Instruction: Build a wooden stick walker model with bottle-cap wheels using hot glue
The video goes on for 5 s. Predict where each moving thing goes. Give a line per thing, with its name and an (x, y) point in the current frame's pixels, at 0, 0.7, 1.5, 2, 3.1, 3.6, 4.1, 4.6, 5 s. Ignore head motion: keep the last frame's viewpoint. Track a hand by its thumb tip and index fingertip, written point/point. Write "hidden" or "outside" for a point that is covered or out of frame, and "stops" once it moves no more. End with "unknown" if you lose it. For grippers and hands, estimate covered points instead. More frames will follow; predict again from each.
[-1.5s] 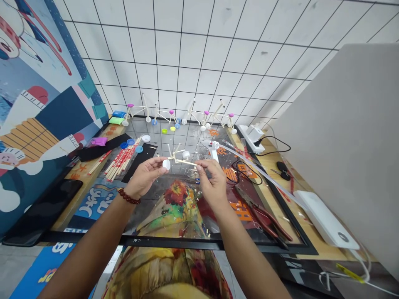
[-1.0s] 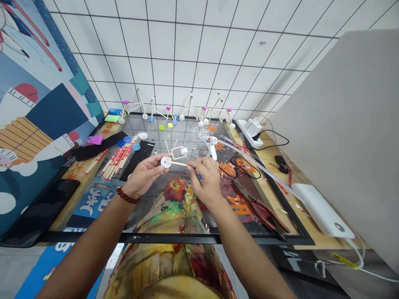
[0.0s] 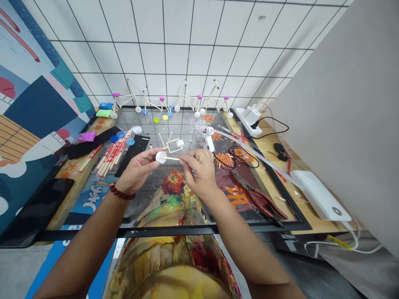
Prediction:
short wooden stick with white cap wheel: (168, 158) (168, 159) (169, 162) (168, 165) stops
left hand: (161, 163)/(162, 150) (165, 165)/(162, 151) (164, 167)/(165, 158) (163, 169)/(166, 162) (161, 172)/(164, 165) (162, 172)/(165, 165) (149, 163)/(152, 151) (132, 177)/(131, 164) (132, 175)/(130, 170)
right hand: (183, 161)/(178, 159) (182, 160)/(178, 159) (181, 161)/(179, 160) (180, 164)/(178, 164) (181, 168)/(178, 170) (183, 168)/(179, 170) (183, 165)/(179, 165) (186, 162)/(180, 161) (190, 158)/(185, 158)

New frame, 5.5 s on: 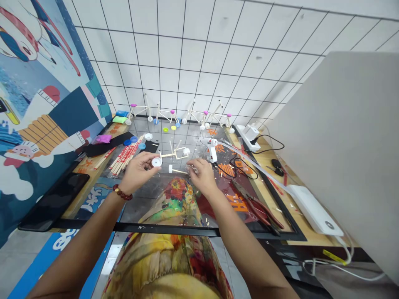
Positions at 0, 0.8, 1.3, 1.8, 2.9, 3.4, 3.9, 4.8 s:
left hand: (163, 167)/(160, 157) (164, 172)/(162, 167) (163, 173)/(162, 161) (172, 174)/(172, 163) (173, 176)/(175, 168) (173, 176)/(175, 168) (173, 174)/(173, 165) (172, 182)/(173, 170)
right hand: (189, 167)/(186, 165) (210, 153)/(216, 149) (210, 160)/(218, 154) (181, 175)/(181, 169) (181, 172)/(179, 175) (181, 172)/(179, 174) (180, 176)/(181, 168) (183, 175)/(181, 175)

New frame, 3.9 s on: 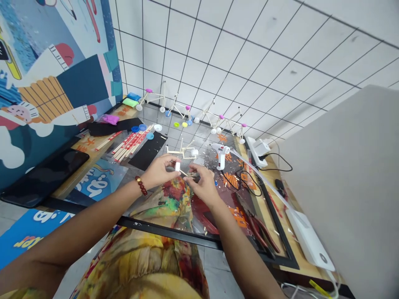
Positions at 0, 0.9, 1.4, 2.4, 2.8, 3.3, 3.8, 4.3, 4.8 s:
left hand: (179, 173)/(181, 163) (175, 180)/(178, 168) (173, 179)/(176, 171) (174, 179)/(176, 160) (169, 154)/(169, 151) (163, 151)/(164, 150) (171, 146)/(173, 146) (175, 154)/(175, 149) (172, 152)/(168, 147)
right hand: (185, 176)/(187, 168) (188, 176)/(185, 175) (188, 175)/(185, 175) (198, 175)/(191, 172) stops

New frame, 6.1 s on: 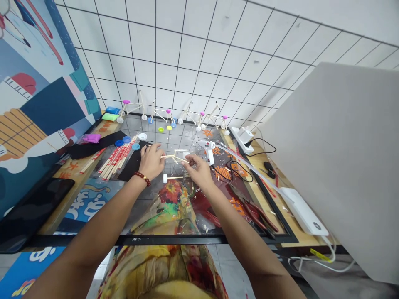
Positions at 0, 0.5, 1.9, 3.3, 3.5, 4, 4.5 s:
wooden stick frame with white cap: (177, 156) (175, 155) (169, 154) (169, 154) (171, 153) (162, 150) (164, 147)
left hand: (164, 157)/(165, 157) (166, 156)/(166, 140) (167, 148)/(167, 147) (166, 149)/(165, 149) (168, 149)/(167, 148) (158, 146)/(152, 149) (156, 148)/(155, 145)
right hand: (184, 162)/(184, 159) (184, 160)/(182, 160) (178, 157)/(180, 154) (182, 155)/(182, 155) (181, 156)/(187, 146) (179, 159)/(184, 151) (183, 161)/(184, 154)

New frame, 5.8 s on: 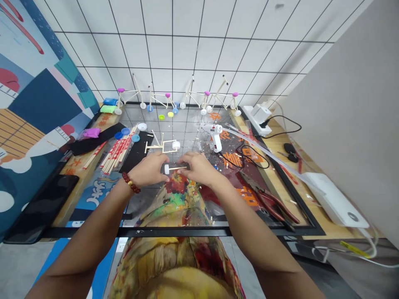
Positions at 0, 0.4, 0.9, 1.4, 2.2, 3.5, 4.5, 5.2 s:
short wooden stick with white cap wheel: (173, 169) (175, 162) (177, 153) (178, 154) (175, 158) (176, 148) (176, 150) (178, 153)
left hand: (169, 180)/(170, 166) (172, 168)/(173, 160) (177, 162)/(178, 149) (177, 162)/(179, 149) (179, 162)/(179, 155) (172, 155)/(168, 137) (172, 155)/(169, 136) (177, 159)/(175, 147)
right hand: (180, 170)/(178, 165) (181, 165)/(177, 166) (183, 157)/(180, 158) (184, 155)/(180, 156) (182, 157)/(178, 159) (186, 149)/(185, 151) (182, 150)/(184, 157) (182, 155)/(185, 155)

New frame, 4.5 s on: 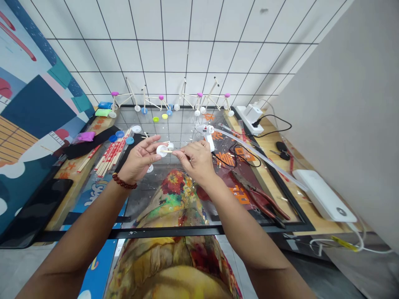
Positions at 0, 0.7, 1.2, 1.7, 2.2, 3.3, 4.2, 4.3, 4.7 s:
short wooden stick with white cap wheel: (167, 151) (170, 154) (171, 156) (174, 167) (175, 166) (171, 156) (173, 155) stops
left hand: (163, 156)/(161, 138) (168, 160)/(166, 149) (169, 162)/(168, 146) (169, 172)/(174, 154) (170, 175)/(175, 154) (171, 164)/(167, 151) (173, 166)/(169, 144) (173, 166)/(169, 144) (172, 164)/(165, 142)
right hand: (172, 151)/(176, 158) (173, 156)/(177, 156) (173, 157)/(176, 155) (180, 168)/(178, 167) (180, 169)/(178, 166) (174, 157)/(174, 156) (177, 147)/(180, 154) (177, 146)/(180, 153) (178, 148)/(177, 151)

